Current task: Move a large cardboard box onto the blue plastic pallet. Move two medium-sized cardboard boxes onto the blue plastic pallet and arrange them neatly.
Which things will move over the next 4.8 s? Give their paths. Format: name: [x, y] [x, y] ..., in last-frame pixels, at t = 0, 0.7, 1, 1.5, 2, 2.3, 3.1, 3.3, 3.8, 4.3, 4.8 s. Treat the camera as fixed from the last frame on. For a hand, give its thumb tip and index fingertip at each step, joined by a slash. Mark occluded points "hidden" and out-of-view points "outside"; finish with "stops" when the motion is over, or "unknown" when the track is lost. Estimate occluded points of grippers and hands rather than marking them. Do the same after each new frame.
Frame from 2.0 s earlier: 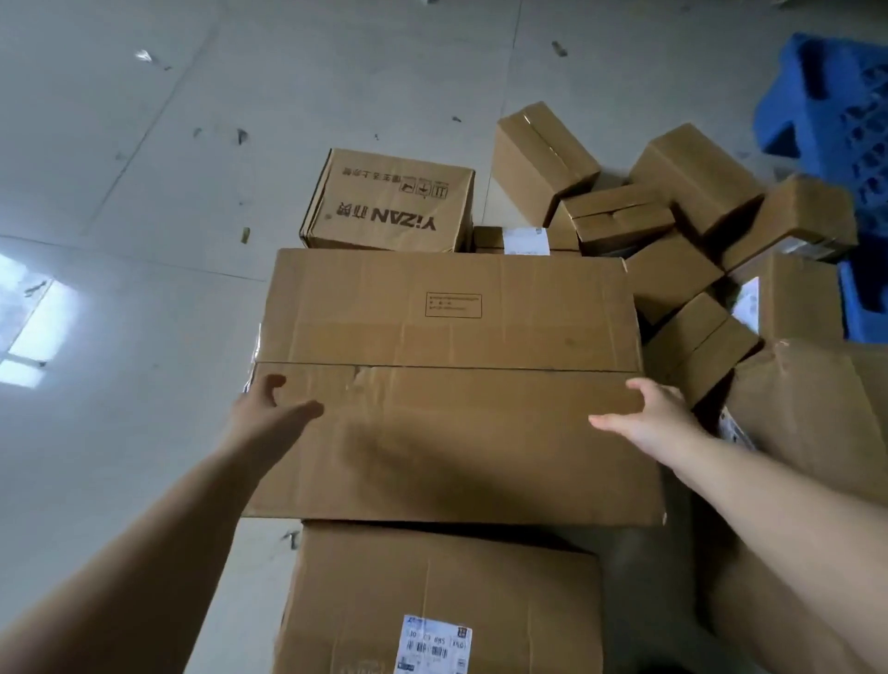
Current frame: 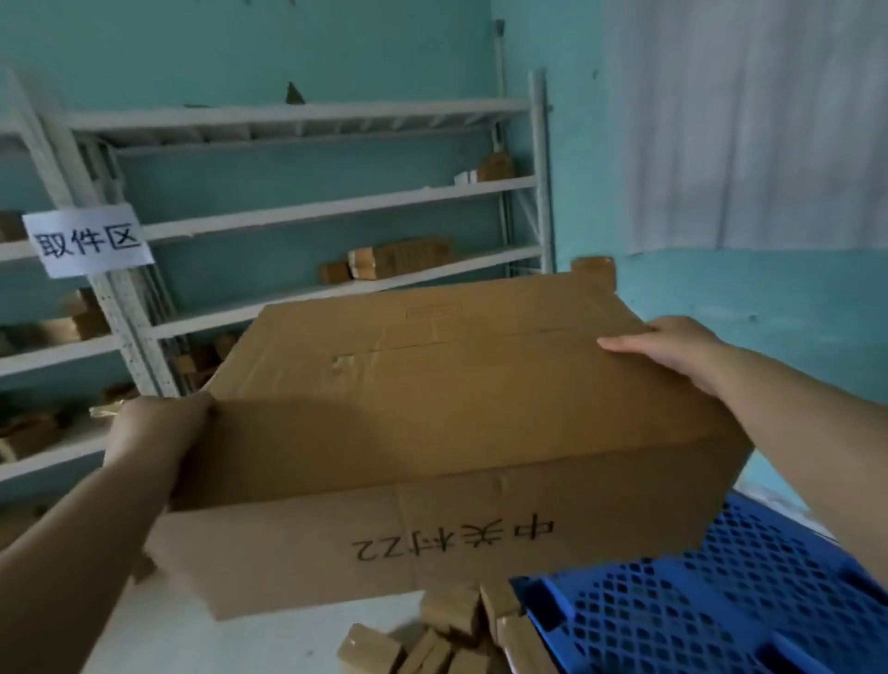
large cardboard box: [451, 431] [676, 304] [680, 313] [695, 328] [663, 397] [641, 478] [620, 524] stops
left hand: [221, 392]/[198, 412] [484, 279]/[472, 290] [512, 282]/[502, 287] [567, 319]/[568, 323] [568, 397]/[571, 404] [579, 487]/[561, 491] [622, 557]/[600, 554] [586, 573]/[563, 580] outside outside [610, 666]/outside
right hand: [588, 340]/[621, 343] [815, 187]/[839, 204] [792, 219]/[815, 235] [758, 257]/[768, 270] [696, 354]/[702, 359] [680, 451]/[678, 438] [627, 559]/[608, 531] [602, 570]/[581, 548] outside outside [608, 663]/[604, 658]

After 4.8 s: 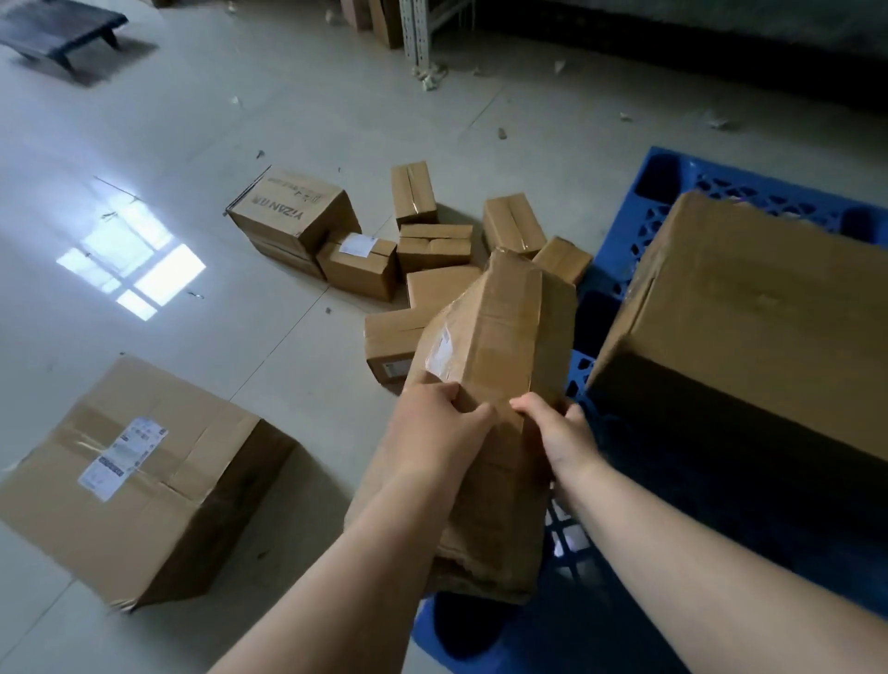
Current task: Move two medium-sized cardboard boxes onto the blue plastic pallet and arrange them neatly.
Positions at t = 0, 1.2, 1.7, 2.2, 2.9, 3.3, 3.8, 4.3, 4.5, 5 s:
worn medium box with red-marked label: [479, 417] [636, 578] [643, 517] [625, 438] stops
square medium box with white label: [139, 479] [139, 479] [139, 479] [139, 479] [139, 479] [131, 467] [73, 418] hidden hidden hidden
left hand: [491, 394]/[473, 383] outside/[536, 612] [562, 565]/[535, 524] [185, 531]/[155, 501] [103, 553]/[59, 573] [139, 557]/[106, 588] outside unknown
right hand: [514, 397]/[539, 398] [667, 633]/[762, 609] [576, 540]/[659, 500] [251, 507]/[327, 419] [181, 468]/[221, 406] [216, 455]/[256, 411] [127, 323]/[182, 309] unknown

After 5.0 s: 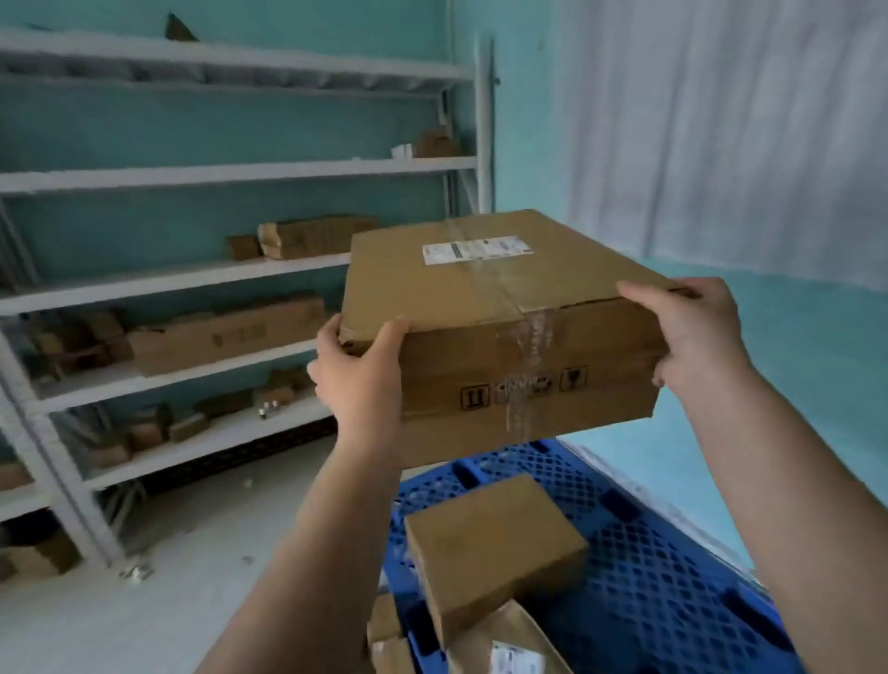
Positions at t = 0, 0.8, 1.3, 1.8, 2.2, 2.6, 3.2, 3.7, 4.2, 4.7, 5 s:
large cardboard box: [493, 549] [493, 549] [493, 549] [493, 549] [493, 549] [493, 549] [493, 549] [493, 549] [493, 549] [501, 537] [500, 532]
worn medium box with red-marked label: [506, 646] [506, 646] [506, 646] [506, 646] [506, 646] outside outside outside outside stops
square medium box with white label: [499, 327] [640, 393] [627, 475] [639, 614] [628, 639] [624, 635] [619, 635] [617, 624] [598, 604] stops
left hand: [396, 312]/[339, 308] [603, 411]/[556, 412] [611, 510]/[574, 507] outside outside outside outside outside [467, 634]/[439, 621] [458, 580]/[428, 581] [456, 581]/[425, 584]
right hand: [617, 272]/[658, 274] [708, 354]/[726, 358] [682, 460]/[695, 457] [690, 604]/[703, 596] outside/[663, 665] outside outside/[593, 667] outside/[583, 650] [525, 627]/[531, 580] [513, 591]/[508, 548] [521, 590]/[515, 553]

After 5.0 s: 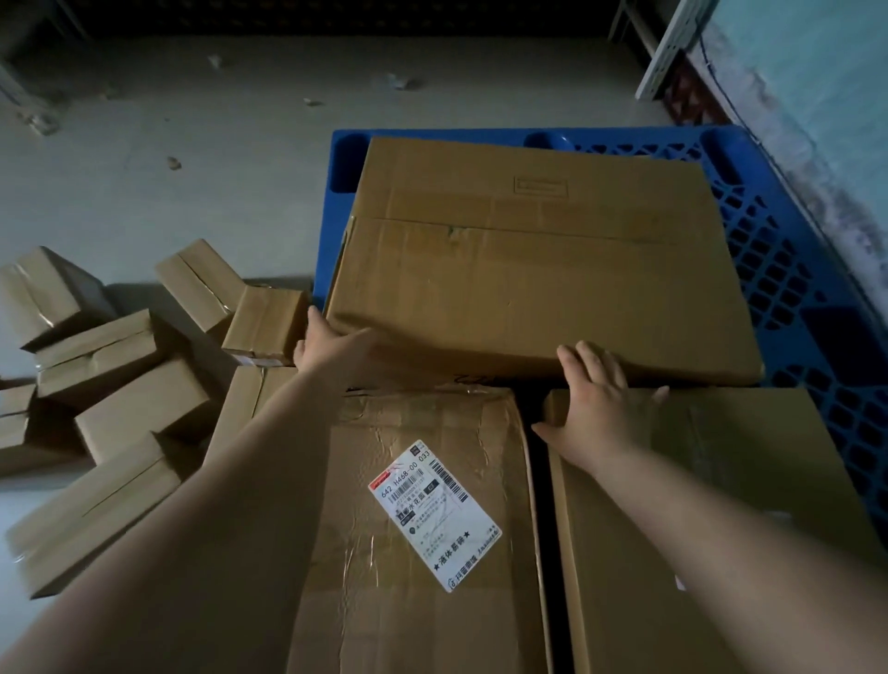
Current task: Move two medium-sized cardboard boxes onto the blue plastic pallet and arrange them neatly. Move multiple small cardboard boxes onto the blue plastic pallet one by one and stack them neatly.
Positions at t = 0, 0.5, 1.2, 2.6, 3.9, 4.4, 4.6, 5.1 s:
large cardboard box: [541, 264] [547, 275] [511, 286] stops
left hand: [381, 328]/[318, 303] [388, 391]/[333, 337] unknown
right hand: [532, 414]/[563, 336] [547, 424]/[581, 357] unknown

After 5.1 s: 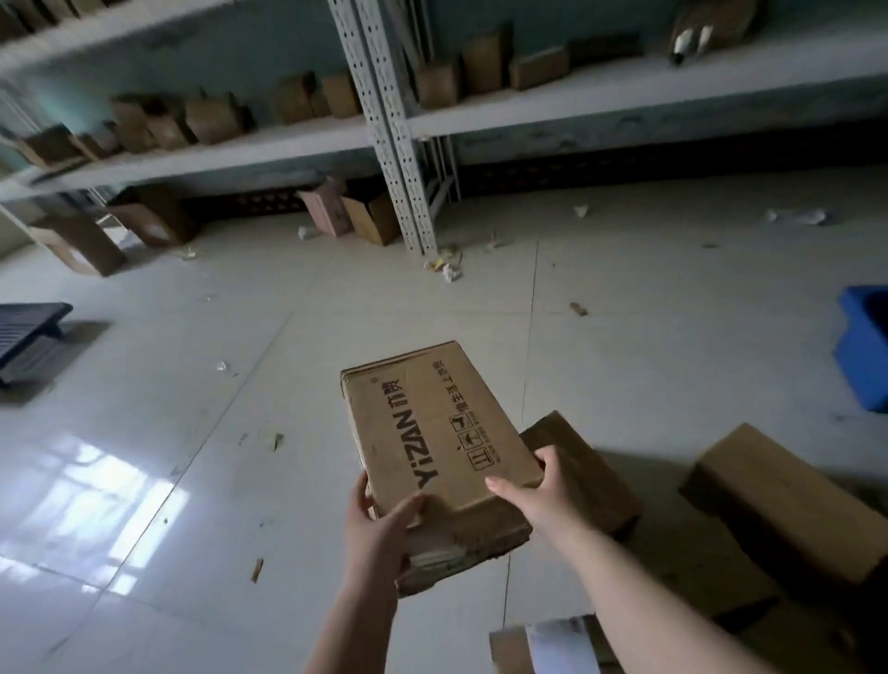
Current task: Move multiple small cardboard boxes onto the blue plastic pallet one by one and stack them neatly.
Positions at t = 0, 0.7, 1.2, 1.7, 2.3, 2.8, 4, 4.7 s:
small box with white top label: [552, 650] [552, 650] [552, 650] [552, 650] [552, 650] [552, 650] [773, 405] hidden

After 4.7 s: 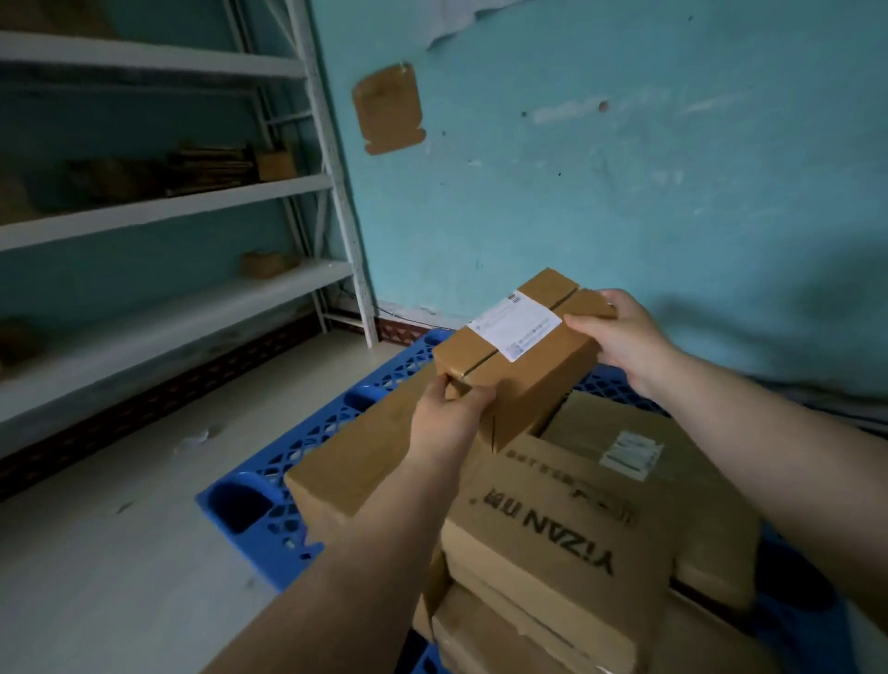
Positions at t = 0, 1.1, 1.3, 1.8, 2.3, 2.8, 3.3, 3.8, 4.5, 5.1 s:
small box with white top label: [524, 350] [553, 408] [553, 408] [553, 408] [553, 408] [553, 408] [553, 408] [553, 408] [553, 408] hidden
small oblong box with side label: hidden hidden hidden outside outside [256, 469] [623, 319] [618, 415] hidden hidden
left hand: [487, 378]/[460, 364] [516, 429]/[501, 400] [303, 534]/[285, 511] outside outside [198, 537]/[184, 527] [615, 357]/[587, 339] [622, 445]/[595, 436] [304, 500]/[279, 484] outside
right hand: [563, 314]/[580, 295] [524, 384]/[547, 350] [356, 420]/[366, 372] outside outside [314, 405]/[332, 399] [649, 272]/[673, 266] [605, 416]/[647, 387] [339, 443]/[354, 389] outside

